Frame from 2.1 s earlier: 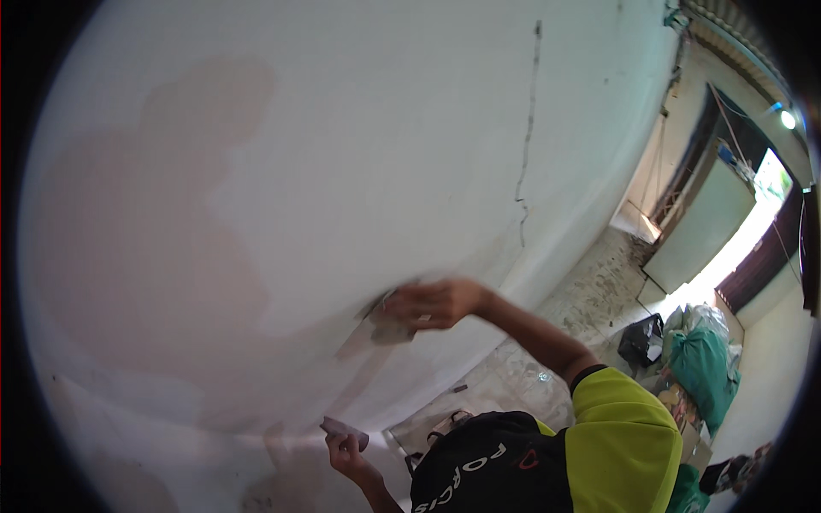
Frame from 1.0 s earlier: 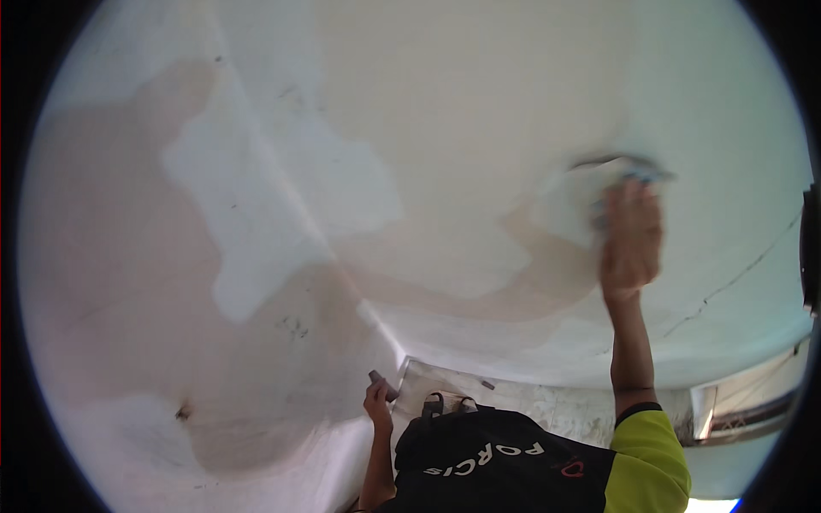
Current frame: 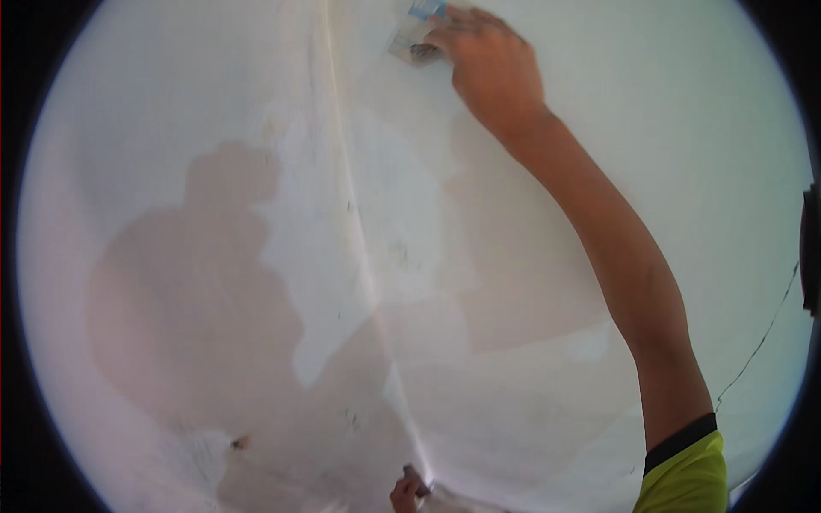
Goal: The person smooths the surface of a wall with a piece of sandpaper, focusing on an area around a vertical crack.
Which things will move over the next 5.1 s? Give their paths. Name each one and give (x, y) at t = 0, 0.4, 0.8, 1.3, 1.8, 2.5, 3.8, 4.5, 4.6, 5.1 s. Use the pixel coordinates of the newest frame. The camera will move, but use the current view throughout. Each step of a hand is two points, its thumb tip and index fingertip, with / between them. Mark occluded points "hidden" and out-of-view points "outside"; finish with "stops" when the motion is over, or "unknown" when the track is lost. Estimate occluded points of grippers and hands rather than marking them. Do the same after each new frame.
worn dusty sandpaper sheet: (418, 31) outside outside hidden (794, 242) (759, 358) (655, 454) (656, 452) (673, 440) (737, 283)
folded brown sandpaper piece: (416, 481) hidden hidden hidden hidden (488, 462) (623, 463) (626, 426) (605, 424) (537, 437)
left hand: (417, 482)/(418, 480) (422, 470)/(422, 465) (426, 459)/(428, 454) (438, 462)/(442, 458) (448, 461)/(452, 458) (485, 464)/(489, 461) (624, 465)/(628, 459) (628, 450)/(628, 438) (614, 447)/(615, 429) (546, 451)/(546, 438)
right hand: (456, 72)/(432, 69) outside outside unknown

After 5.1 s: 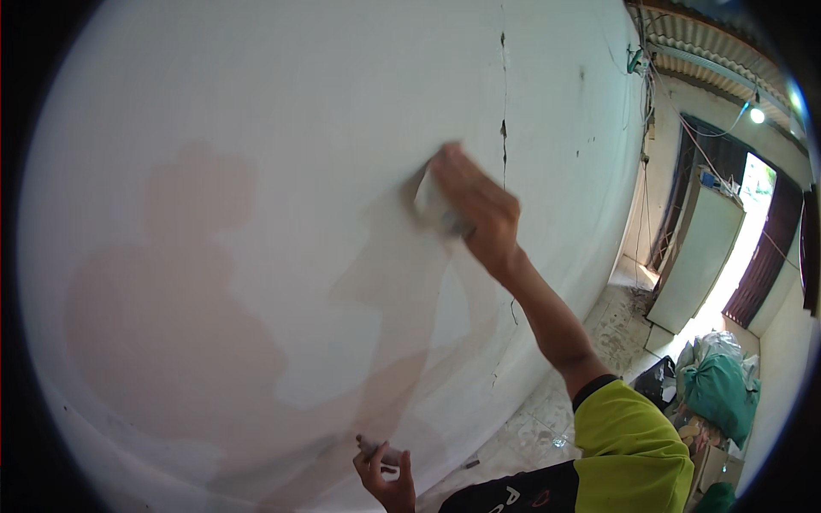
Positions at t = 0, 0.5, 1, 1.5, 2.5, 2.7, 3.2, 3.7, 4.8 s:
worn dusty sandpaper sheet: (436, 199) (472, 167) (442, 139) outside outside (444, 89) (500, 287) (499, 323) (459, 428)
folded brown sandpaper piece: (381, 453) (381, 467) (376, 458) hidden hidden hidden (400, 449) (399, 467) hidden
left hand: (402, 453)/(389, 446) (403, 471)/(389, 461) (402, 465)/(387, 456) (404, 468)/(391, 460) (386, 471)/(375, 464) (395, 472)/(382, 462) (412, 456)/(399, 448) (410, 473)/(396, 463) (463, 441)/(455, 432)
right hand: (464, 186)/(445, 158) (480, 168)/(479, 135) (449, 125)/(431, 106) outside outside (447, 90)/(425, 60) (488, 291)/(485, 276) (481, 308)/(487, 283) (465, 435)/(461, 416)

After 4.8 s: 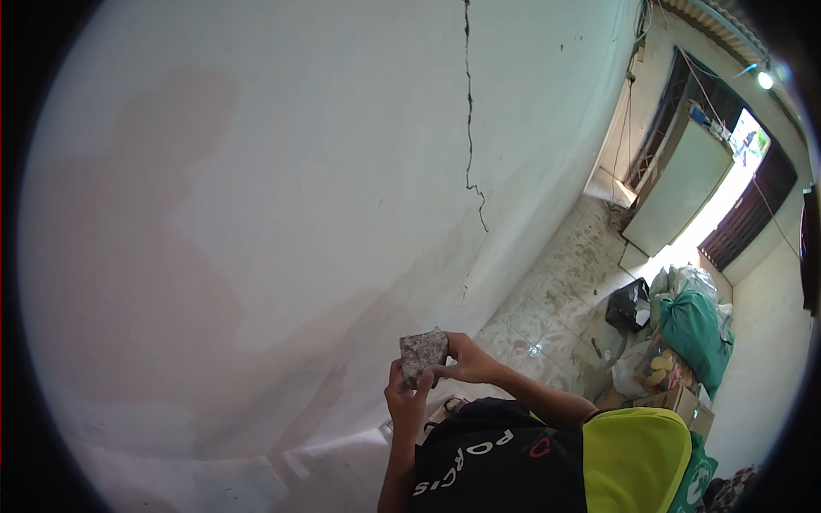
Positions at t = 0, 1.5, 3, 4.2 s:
worn dusty sandpaper sheet: (423, 355) (418, 238) (449, 222) (436, 293)
folded brown sandpaper piece: hidden (370, 427) (382, 414) (360, 426)
left hand: (428, 371)/(419, 359) (375, 427)/(370, 427) (399, 419)/(393, 410) (377, 428)/(359, 415)
right hand: (429, 366)/(424, 342) (442, 265)/(425, 228) (449, 227)/(444, 200) (439, 301)/(428, 279)

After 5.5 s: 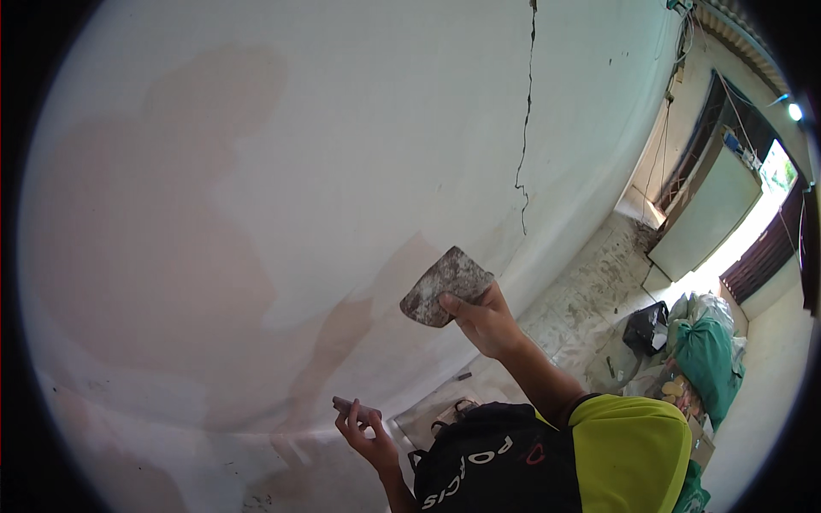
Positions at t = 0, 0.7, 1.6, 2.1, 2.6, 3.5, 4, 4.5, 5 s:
worn dusty sandpaper sheet: (445, 286) (438, 269) (460, 276) (467, 248) (452, 205) (575, 145) (569, 101) (377, 117) (248, 197)
folded brown sandpaper piece: (357, 410) (353, 404) (387, 378) (384, 389) (373, 400) (375, 402) (379, 397) (394, 386) (377, 388)
left hand: (371, 414)/(358, 402) (368, 408)/(355, 397) (401, 386)/(396, 377) (401, 396)/(393, 387) (389, 406)/(379, 398) (384, 407)/(380, 399) (388, 401)/(381, 395) (401, 392)/(397, 384) (386, 393)/(383, 389)
right hand: (445, 296)/(438, 275) (438, 281)/(431, 258) (463, 288)/(454, 270) (464, 250)/(456, 224) (466, 229)/(461, 190) (565, 157)/(574, 131) (566, 111)/(576, 90) (397, 124)/(347, 132) (269, 171)/(216, 188)

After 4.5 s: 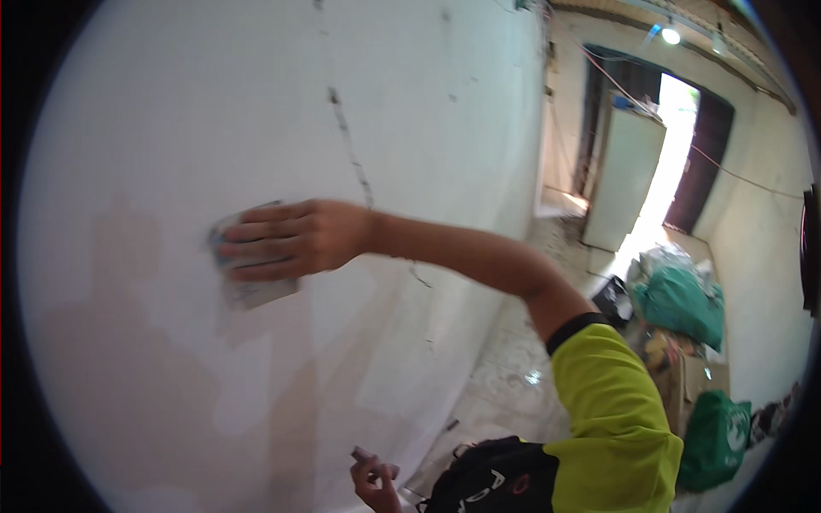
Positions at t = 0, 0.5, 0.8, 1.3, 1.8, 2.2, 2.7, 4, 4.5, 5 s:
worn dusty sandpaper sheet: (254, 256) (182, 346) outside (307, 436) (277, 435) (298, 471) outside (163, 402) (162, 423) (107, 442)
folded brown sandpaper piece: (375, 463) (360, 470) (358, 486) (294, 506) outside (328, 493) (362, 474) (376, 432) (382, 436) (376, 440)
left hand: (383, 466)/(377, 461) (369, 471)/(365, 469) (351, 486)/(352, 491) (290, 508)/(256, 503) outside (329, 496)/(318, 491) outside (183, 422)/(177, 390) (173, 439)/(168, 414) (132, 453)/(105, 439)
right hand: (272, 255)/(235, 277) (190, 322)/(157, 343) (183, 13)/outside (315, 440)/(306, 436) (288, 429)/(274, 427) (348, 492)/(304, 469) (366, 482)/(349, 463) (375, 434)/(367, 416) (379, 439)/(372, 422) (373, 443)/(364, 425)

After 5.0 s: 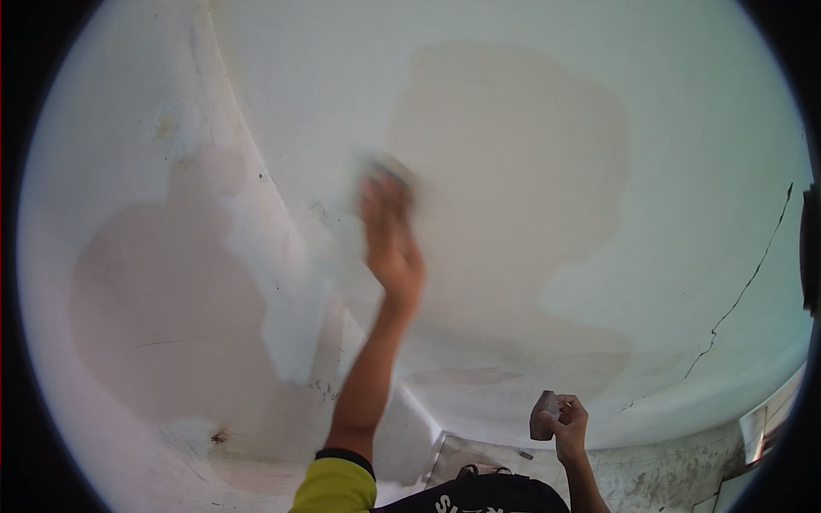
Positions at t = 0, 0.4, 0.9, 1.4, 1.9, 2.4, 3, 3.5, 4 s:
worn dusty sandpaper sheet: (389, 186) (419, 207) (504, 317) (474, 277) (378, 148) (369, 253) (498, 441) (522, 436) (683, 390)
folded brown sandpaper piece: (544, 416) (534, 421) (544, 423) (547, 424) (545, 417) (541, 416) (520, 420) (519, 414) (520, 381)
left hand: (404, 217)/(390, 184) (402, 219)/(430, 201) (491, 320)/(518, 317) (463, 285)/(485, 270) (384, 182)/(377, 144) (372, 270)/(375, 248) (493, 446)/(495, 438) (512, 428)/(516, 428) (507, 394)/(516, 387)
right hand: (541, 414)/(554, 399) (531, 421)/(543, 406) (540, 423)/(553, 408) (543, 424)/(556, 413) (542, 415)/(554, 402) (541, 414)/(550, 402) (519, 425)/(524, 409) (538, 432)/(526, 422) (683, 412)/(689, 404)

